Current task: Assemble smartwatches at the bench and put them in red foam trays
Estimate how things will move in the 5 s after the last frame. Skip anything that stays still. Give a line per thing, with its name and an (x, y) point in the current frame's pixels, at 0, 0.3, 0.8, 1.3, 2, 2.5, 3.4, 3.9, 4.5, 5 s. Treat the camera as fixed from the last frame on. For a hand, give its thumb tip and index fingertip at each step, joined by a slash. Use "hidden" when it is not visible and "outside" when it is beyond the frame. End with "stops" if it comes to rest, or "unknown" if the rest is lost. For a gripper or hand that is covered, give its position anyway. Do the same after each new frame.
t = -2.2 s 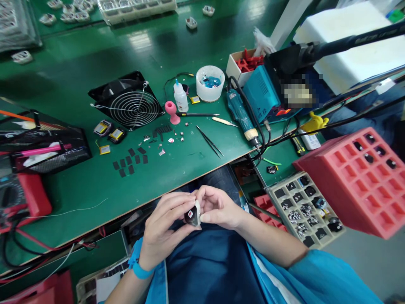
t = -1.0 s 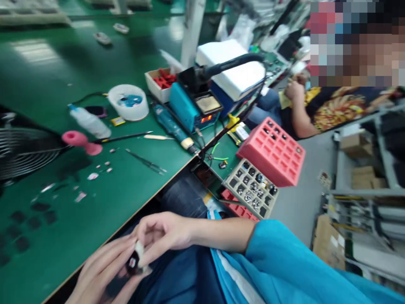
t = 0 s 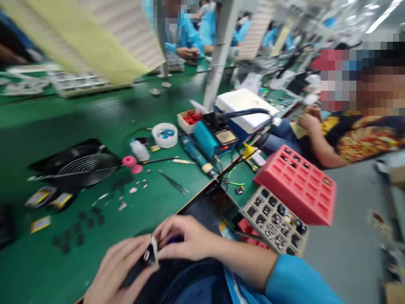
white-cased smartwatch with black screen: (151, 253) (128, 239) (129, 239) (132, 239) (135, 237) (135, 236) (134, 237) (133, 238) stops
black tweezers: (173, 182) (173, 182) (177, 191) (161, 249) (164, 249) (164, 246) (161, 249) (159, 249) stops
left hand: (146, 265)/(147, 244) (138, 249)/(132, 221) (131, 249)/(129, 244) (136, 248)/(132, 256) (137, 247)/(135, 252) (139, 247)/(136, 247) (138, 248)/(137, 251) stops
right hand: (153, 268)/(161, 243) (170, 189)/(176, 185) (166, 202)/(169, 197) (143, 254)/(133, 262) (145, 251)/(138, 256) (147, 249)/(134, 252) (147, 251)/(135, 256) (144, 250)/(132, 256) stops

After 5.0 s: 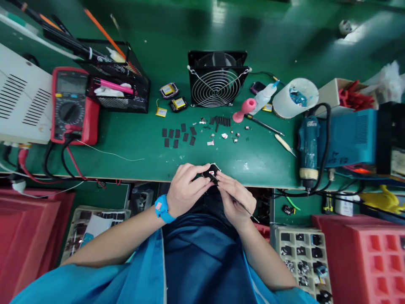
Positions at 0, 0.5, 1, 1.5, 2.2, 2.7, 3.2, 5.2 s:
white-cased smartwatch with black screen: (213, 172) (212, 171) (212, 172) (212, 171) (211, 171) (211, 171) (211, 171) (182, 5)
black tweezers: (239, 203) (235, 205) (233, 204) (234, 205) (232, 206) (249, 193) (239, 198) (260, 169)
left hand: (211, 182)/(209, 184) (210, 182)/(208, 184) (211, 182)/(208, 184) (210, 181)/(209, 183) (208, 180)/(208, 183) (211, 181)/(208, 183) (210, 179)/(209, 181) (154, 51)/(153, 49)
right hand: (220, 188)/(215, 186) (217, 189)/(212, 186) (216, 189)/(214, 185) (216, 188)/(215, 184) (215, 189)/(215, 184) (230, 181)/(227, 179) (221, 186)/(218, 180) (248, 163)/(244, 154)

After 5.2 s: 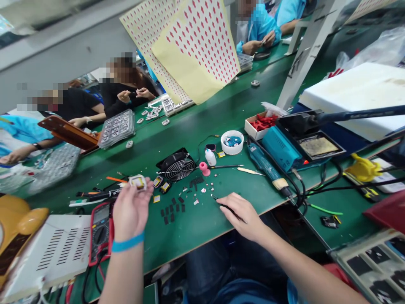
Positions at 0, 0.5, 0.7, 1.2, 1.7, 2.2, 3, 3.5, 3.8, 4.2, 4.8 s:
white-cased smartwatch with black screen: (137, 182) (162, 135) (173, 132) stops
black tweezers: (230, 210) (227, 210) (226, 210) (224, 211) (214, 207) (231, 215) (234, 188) (243, 191) stops
black smartwatch with yellow battery: (165, 187) (165, 187) (165, 187) (165, 187) (165, 187) (165, 187) (166, 194) (219, 232) (215, 239) (215, 237) (217, 235)
left hand: (140, 183)/(140, 180) (157, 123)/(154, 124) (156, 119)/(154, 121) (147, 168)/(148, 166) (198, 200)/(207, 193) (198, 210)/(210, 200) (168, 197)/(169, 191) (212, 236)/(215, 223) (208, 231)/(212, 225) (209, 233)/(210, 230) (212, 243)/(205, 241)
right hand: (222, 209)/(215, 205) (223, 206)/(217, 201) (222, 207)/(216, 200) (219, 210)/(212, 203) (208, 209)/(206, 201) (225, 211)/(217, 207) (223, 203)/(226, 204) (221, 229)/(220, 226) (218, 244)/(223, 246) (218, 238)/(223, 241) (220, 226)/(220, 229)

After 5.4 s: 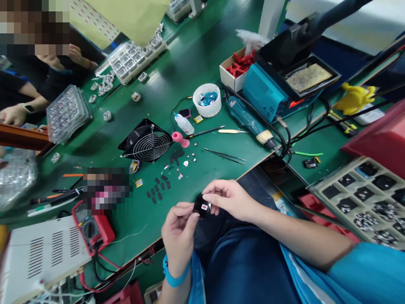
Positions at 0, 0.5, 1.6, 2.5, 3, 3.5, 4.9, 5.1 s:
black tweezers: (225, 155) (225, 155) (225, 155) (225, 155) (225, 155) (224, 155) (221, 200) (220, 200)
black smartwatch with yellow battery: (202, 205) (195, 202) (195, 194) (195, 199) (193, 195) (198, 195) (193, 195) (193, 195)
left hand: (195, 213)/(192, 214) (201, 208)/(192, 191) (201, 202)/(197, 205) (201, 203)/(200, 189) (201, 205)/(201, 198) (204, 204)/(203, 198) stops
right hand: (200, 197)/(204, 199) (203, 206)/(192, 205) (207, 196)/(199, 199) (214, 190)/(205, 195) (206, 196)/(199, 195) (223, 159)/(226, 154) (208, 198)/(196, 198) (208, 198)/(195, 198)

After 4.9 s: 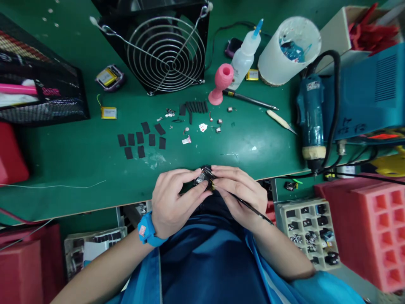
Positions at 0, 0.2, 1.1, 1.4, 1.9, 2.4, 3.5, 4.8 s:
black tweezers: (244, 202) (243, 202) (238, 194) (241, 193) (243, 198) (239, 196) (246, 194) (246, 196)
left hand: (207, 189)/(208, 183) (206, 188)/(207, 184) (207, 187)/(207, 183) (207, 188)/(207, 184) (201, 183)/(202, 180) (200, 180)/(200, 177) (204, 184)/(204, 181) (204, 183)/(203, 180)
right hand: (218, 189)/(210, 186) (219, 189)/(210, 185) (217, 188)/(210, 184) (218, 187)/(212, 184) (215, 186)/(208, 183) (216, 184)/(207, 178) (217, 185)/(210, 177) (218, 187)/(209, 182)

